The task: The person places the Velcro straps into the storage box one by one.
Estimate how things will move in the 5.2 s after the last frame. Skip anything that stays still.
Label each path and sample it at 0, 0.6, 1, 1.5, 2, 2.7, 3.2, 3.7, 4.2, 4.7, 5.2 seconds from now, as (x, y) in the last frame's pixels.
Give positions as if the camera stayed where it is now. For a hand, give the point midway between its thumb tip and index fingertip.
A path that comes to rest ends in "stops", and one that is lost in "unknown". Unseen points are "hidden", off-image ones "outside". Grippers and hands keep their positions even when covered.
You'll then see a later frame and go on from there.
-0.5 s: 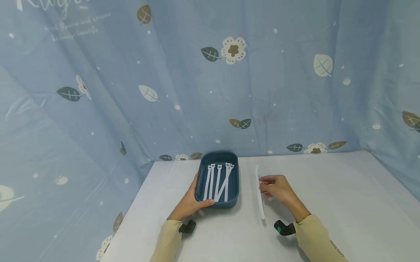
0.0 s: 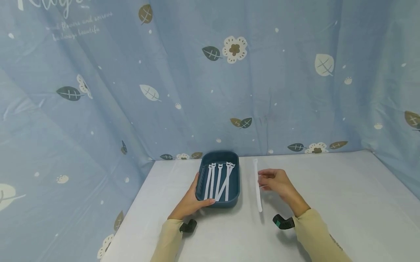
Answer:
white Velcro strap: (257, 186) (251, 177) (247, 174) (243, 172) (238, 172) (234, 173) (233, 173) (233, 173) (230, 181) stops
right hand: (258, 178) (252, 170) (248, 167) (243, 165) (239, 165) (235, 167) stops

